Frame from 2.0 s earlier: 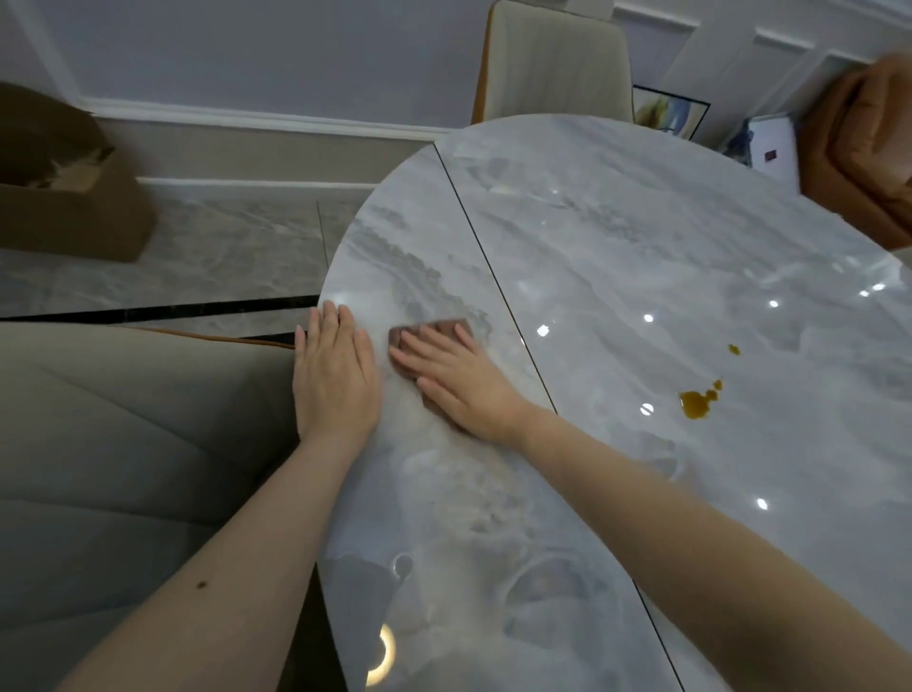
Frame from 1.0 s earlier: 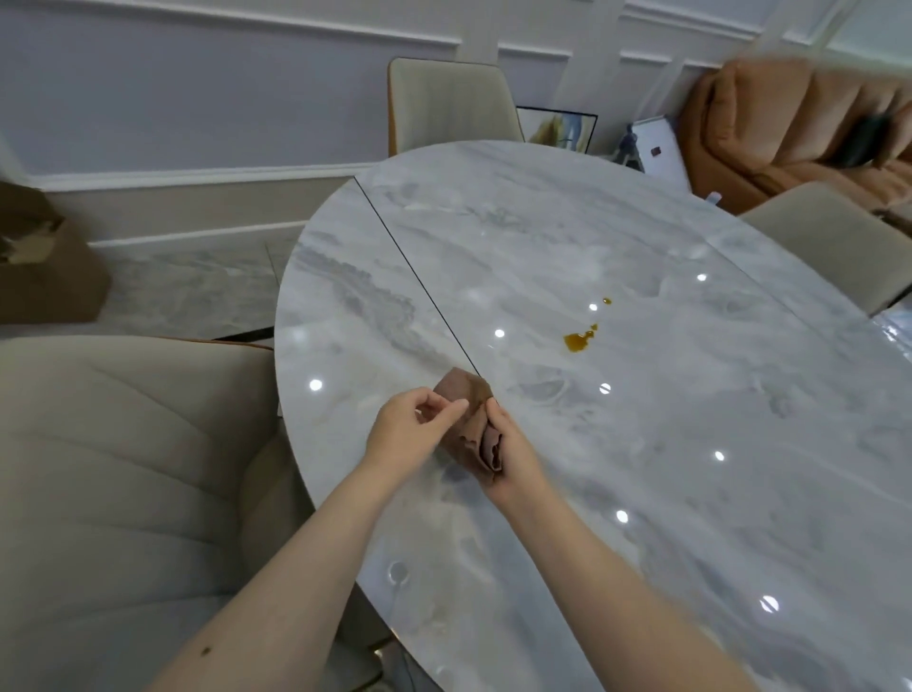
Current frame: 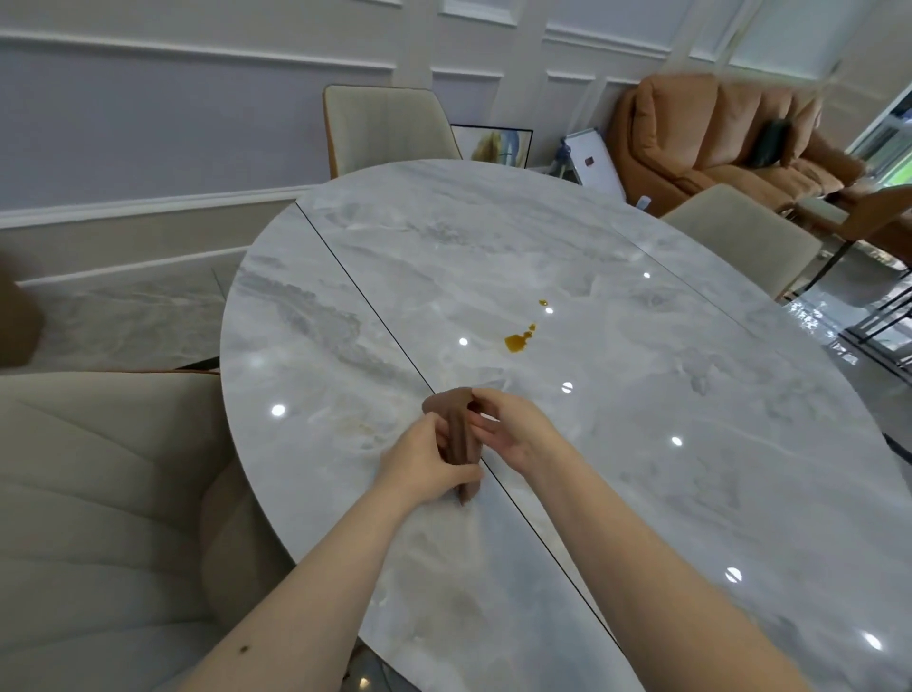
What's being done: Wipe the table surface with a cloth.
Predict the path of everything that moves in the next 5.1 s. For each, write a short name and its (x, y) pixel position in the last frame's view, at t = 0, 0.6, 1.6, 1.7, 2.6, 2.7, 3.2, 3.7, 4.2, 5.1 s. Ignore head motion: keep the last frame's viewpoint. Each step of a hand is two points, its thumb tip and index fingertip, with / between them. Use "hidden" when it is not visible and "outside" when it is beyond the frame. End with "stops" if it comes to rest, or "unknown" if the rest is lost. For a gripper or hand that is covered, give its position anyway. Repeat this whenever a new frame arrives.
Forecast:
brown cloth: (457, 435) (503, 397) (532, 476) (527, 471) (394, 413) (385, 414) (360, 328) (342, 387) (358, 420) (537, 416)
left hand: (486, 470)/(457, 442) (437, 352)/(461, 332) (519, 473)/(528, 467) (510, 453)/(513, 452) (354, 398)/(352, 391) (323, 384)/(314, 368) (265, 362)/(244, 343) (259, 365)/(244, 345) (270, 400)/(256, 378) (465, 381)/(430, 335)
right hand: (469, 393)/(461, 396) (532, 353)/(529, 360) (548, 432)/(568, 416) (544, 423)/(565, 405) (409, 405)/(423, 420) (391, 404)/(388, 401) (331, 335)/(331, 309) (331, 414)/(304, 394) (331, 452)/(316, 415) (501, 415)/(519, 388)

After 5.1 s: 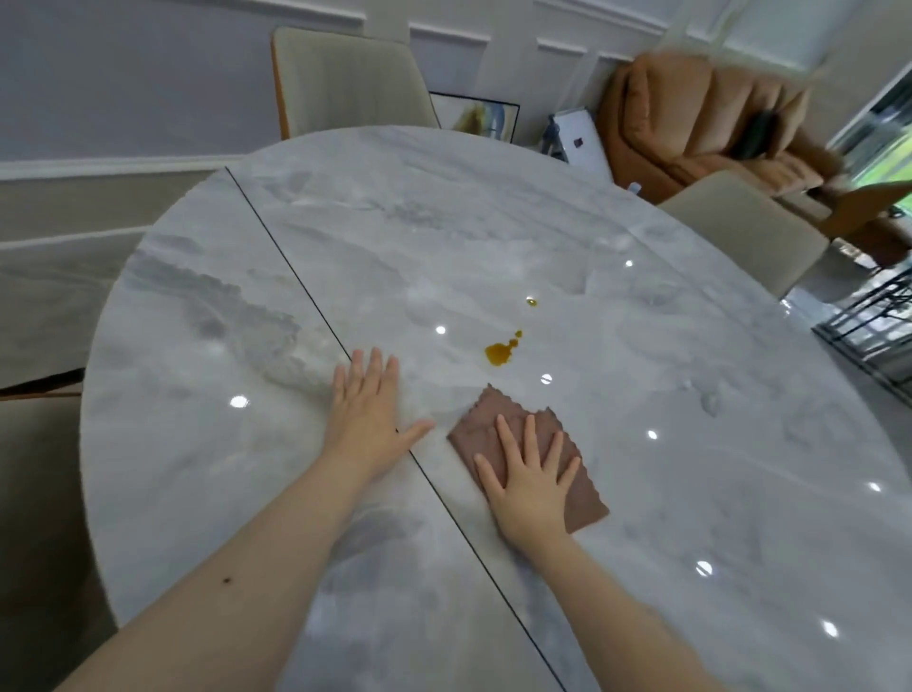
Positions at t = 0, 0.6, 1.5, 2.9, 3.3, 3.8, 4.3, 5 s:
brown cloth: (524, 454) (513, 344) (551, 375) (463, 301) (486, 409) (536, 410) (508, 389) (510, 301)
left hand: (432, 410)/(389, 347) (460, 420)/(401, 325) (462, 413)/(407, 316) (446, 398)/(401, 302) (446, 417)/(400, 320) (420, 448)/(370, 341) (406, 430)/(366, 330) (399, 404)/(356, 300)
right hand: (479, 454)/(502, 415) (471, 341)/(485, 314) (528, 377)/(526, 352) (439, 307)/(428, 282) (480, 426)/(454, 398) (513, 409)/(523, 375) (496, 393)/(490, 362) (495, 296)/(501, 275)

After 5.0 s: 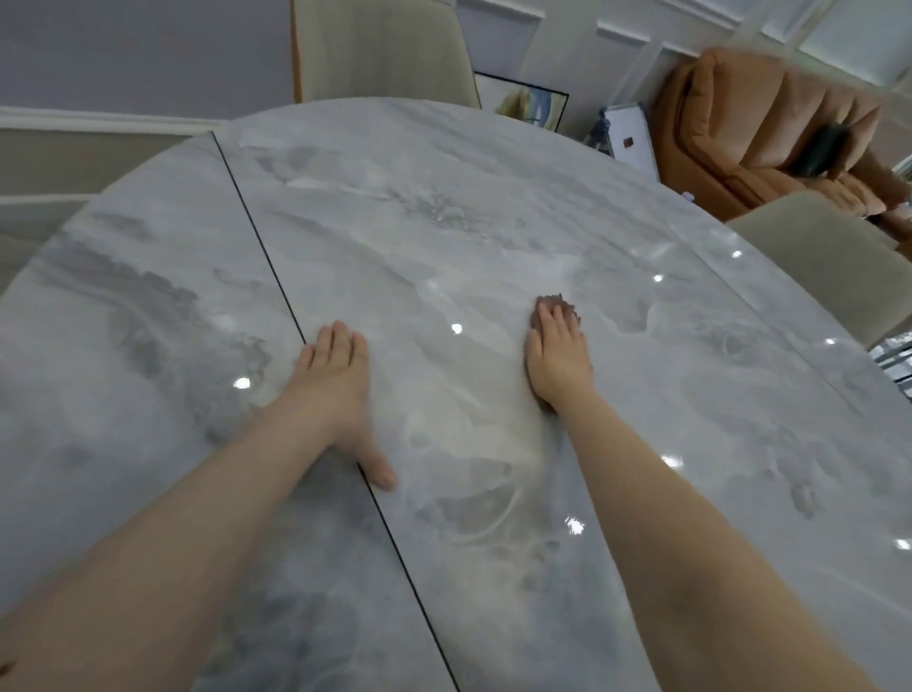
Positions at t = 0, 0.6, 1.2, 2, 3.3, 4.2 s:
brown cloth: (554, 335) (461, 468) (355, 421) outside hidden hidden
left hand: (395, 481)/(353, 324) (401, 477)/(332, 354) (148, 587)/(100, 504) outside unknown
right hand: (536, 328)/(545, 300) (464, 525)/(442, 469) (307, 448)/(323, 390) outside unknown

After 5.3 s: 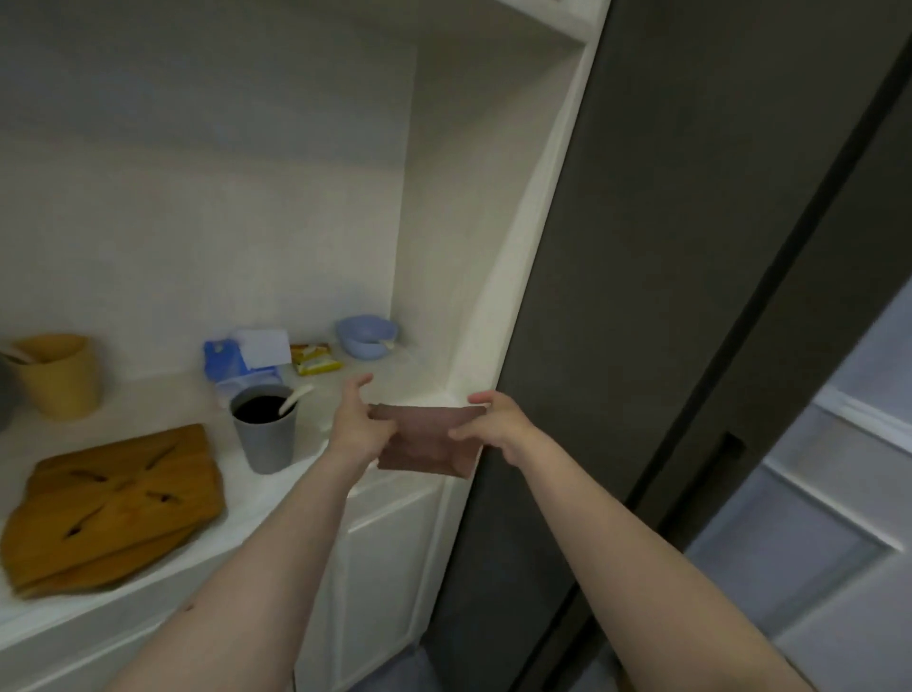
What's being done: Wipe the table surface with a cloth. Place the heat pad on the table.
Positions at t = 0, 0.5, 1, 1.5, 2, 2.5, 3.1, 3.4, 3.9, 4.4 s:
brown cloth: (426, 438) (418, 381) (413, 411) (405, 409) (421, 406) (421, 406) (421, 406) (421, 406) (421, 406) hidden
square wooden heat pad with petal cutouts: (121, 489) (121, 489) (121, 489) (121, 489) (121, 489) (121, 489) (105, 504) (96, 507) outside hidden
left hand: (390, 429)/(377, 384) (400, 346)/(397, 331) (414, 415)/(416, 409) (375, 370)/(386, 364) (89, 473)/(102, 454) (37, 553)/(24, 549) (37, 520)/(8, 554) (31, 517)/outside outside unknown
right hand: (448, 434)/(463, 406) (442, 383)/(438, 386) (448, 414)/(444, 408) (411, 378)/(403, 374) (185, 445)/(168, 438) (142, 502)/(145, 475) (116, 523)/(130, 477) (109, 528)/(118, 483) outside unknown

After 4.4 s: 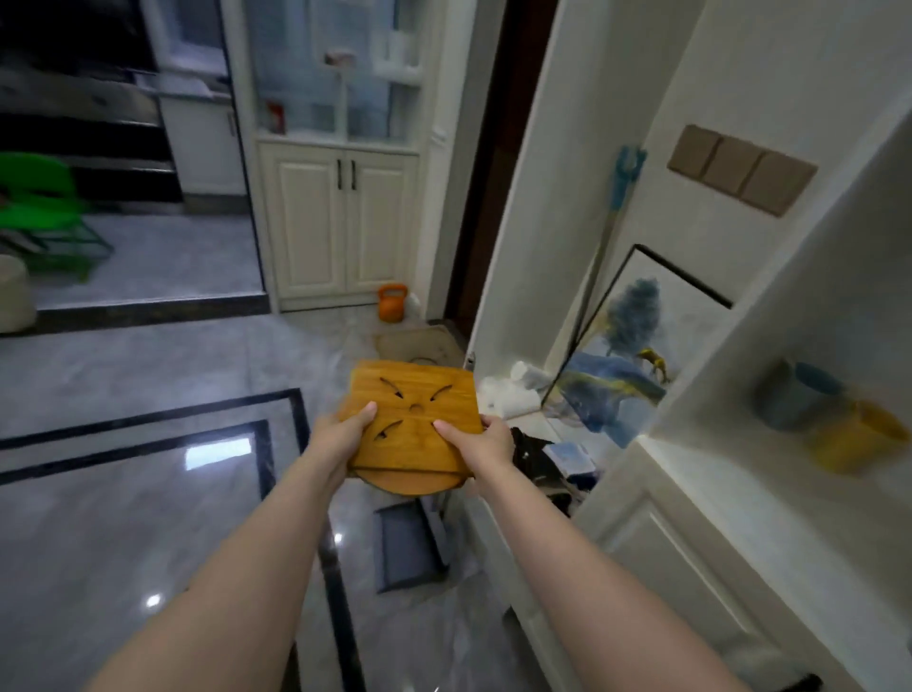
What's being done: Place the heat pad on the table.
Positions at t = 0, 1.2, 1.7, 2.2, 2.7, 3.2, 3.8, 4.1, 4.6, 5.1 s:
square wooden heat pad with petal cutouts: (413, 412) outside outside outside outside outside outside outside outside outside
round wooden smiley-face heat pad: (410, 484) outside outside outside hidden hidden hidden hidden hidden hidden
left hand: (378, 402)/(364, 412) outside outside outside unknown
right hand: (435, 421)/(468, 416) outside outside outside outside outside outside outside outside outside

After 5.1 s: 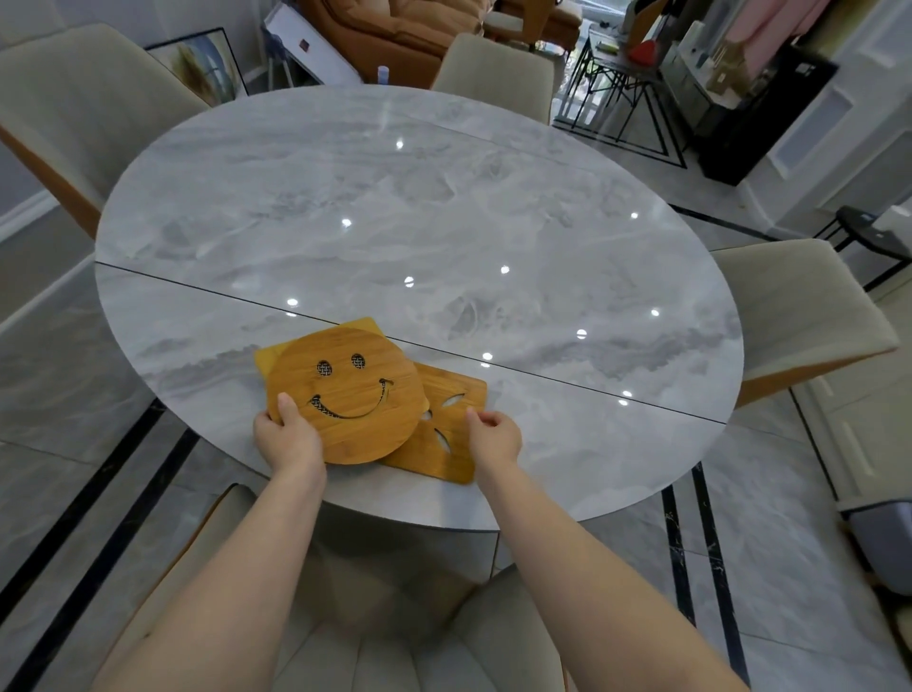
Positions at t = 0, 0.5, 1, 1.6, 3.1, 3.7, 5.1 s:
square wooden heat pad with petal cutouts: (439, 421) (399, 409) (399, 409) (399, 409) (399, 409) (399, 409) hidden
round wooden smiley-face heat pad: (345, 394) (487, 403) (699, 437) (817, 424) (688, 264) (673, 293) (732, 281)
square yellow heat pad with mesh center, stacked on another pad: (274, 357) (431, 348) (651, 377) (769, 367) (666, 270) (665, 299) (707, 267)
left hand: (278, 396)/(287, 403) (426, 385)/(427, 390) (648, 415)/(655, 428) (775, 399)/(789, 407) (658, 287)/(658, 291) (667, 321)/(664, 321) (698, 278)/(695, 283)
right hand: (471, 407)/(471, 415) (543, 416)/(563, 421) (756, 458)/(762, 460) (873, 443)/(862, 448) (713, 237)/(700, 245) (693, 261)/(684, 270) (738, 249)/(719, 258)

